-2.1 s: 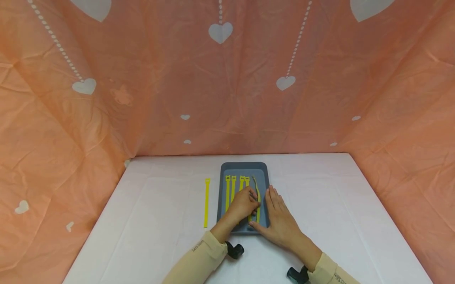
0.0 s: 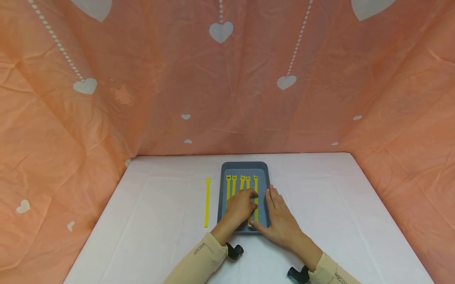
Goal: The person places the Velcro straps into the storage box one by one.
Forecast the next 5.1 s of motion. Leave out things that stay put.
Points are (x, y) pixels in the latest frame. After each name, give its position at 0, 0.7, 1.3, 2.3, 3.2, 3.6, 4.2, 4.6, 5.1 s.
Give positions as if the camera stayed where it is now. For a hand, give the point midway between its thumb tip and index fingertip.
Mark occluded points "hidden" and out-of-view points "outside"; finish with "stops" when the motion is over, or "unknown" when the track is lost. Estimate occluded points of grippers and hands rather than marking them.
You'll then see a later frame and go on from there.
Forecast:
left hand: (254, 201) (248, 195) (223, 189) (202, 202) (204, 210) stops

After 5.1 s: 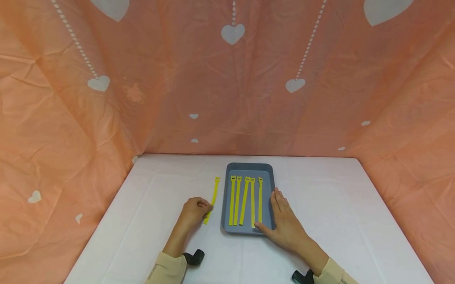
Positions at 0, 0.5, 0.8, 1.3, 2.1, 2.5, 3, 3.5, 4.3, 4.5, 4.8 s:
yellow Velcro strap: (213, 200) (212, 196) (210, 192) (214, 187) (235, 192) (246, 193) (256, 196) (267, 200) (271, 202) stops
left hand: (208, 209) (206, 203) (206, 197) (211, 191) (231, 195) (241, 196) (252, 199) (263, 202) (267, 205) stops

